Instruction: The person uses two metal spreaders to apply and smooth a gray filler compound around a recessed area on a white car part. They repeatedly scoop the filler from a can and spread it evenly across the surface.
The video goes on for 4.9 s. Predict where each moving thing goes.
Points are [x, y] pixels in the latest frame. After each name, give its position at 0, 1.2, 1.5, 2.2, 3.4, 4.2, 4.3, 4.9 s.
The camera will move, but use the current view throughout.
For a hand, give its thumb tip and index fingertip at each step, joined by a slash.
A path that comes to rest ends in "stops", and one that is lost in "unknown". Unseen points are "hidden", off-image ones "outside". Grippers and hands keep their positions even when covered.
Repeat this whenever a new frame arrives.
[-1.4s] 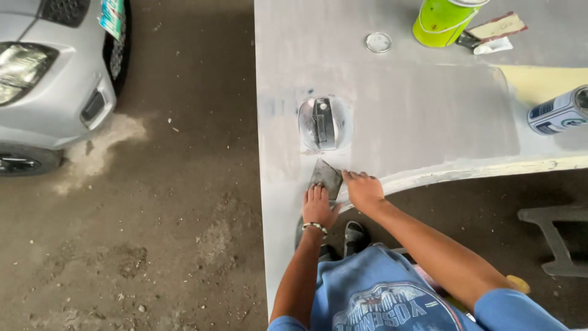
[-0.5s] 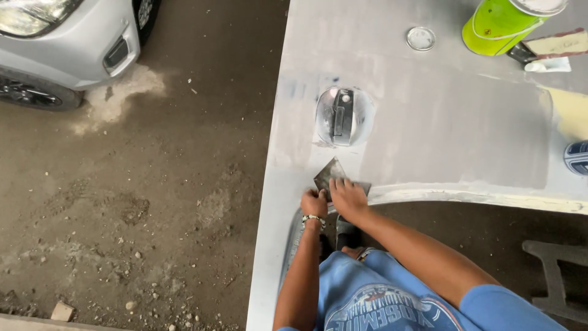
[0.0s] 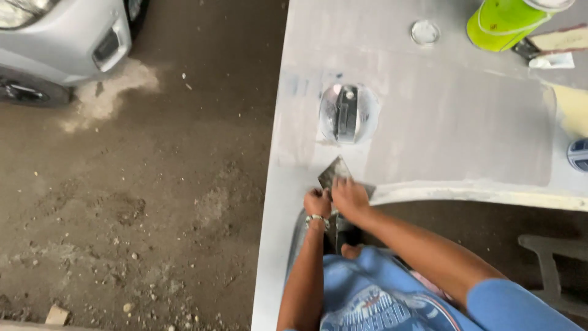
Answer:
stained metal spreader: [334, 175] [333, 173] [336, 174] [334, 166] [337, 163] [332, 157] [338, 155] [338, 156]
dark metal spreader: [365, 191] [363, 189] [366, 189] [362, 177] [358, 178] [356, 164] [357, 170] [362, 177]
left hand: [327, 188]/[323, 195] [325, 192]/[325, 199] [335, 199]/[325, 192] [334, 199]/[329, 182] [333, 197]/[332, 183] [334, 190]/[332, 178] stops
right hand: [336, 199]/[340, 178] [335, 196]/[337, 182] [342, 198]/[338, 182] [341, 187]/[340, 167] [336, 189]/[330, 168] [335, 168]/[332, 149] [333, 172]/[328, 155] [339, 185]/[333, 166]

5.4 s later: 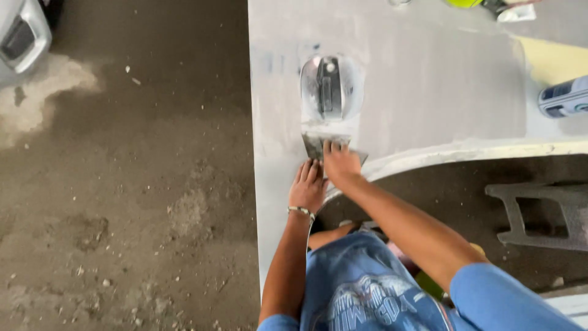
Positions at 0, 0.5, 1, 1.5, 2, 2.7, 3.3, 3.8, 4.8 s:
dark metal spreader: [355, 156] [366, 168] [371, 178] [370, 172] [376, 158] [374, 158] [372, 158] [364, 152] [352, 161]
right hand: [327, 164]/[330, 146] [335, 177]/[335, 155] [346, 167]/[345, 152] [346, 165]/[345, 155] [352, 157]/[352, 149] [353, 151]/[351, 143] [351, 152]/[351, 145] [338, 155]/[337, 144] [332, 175]/[323, 154]

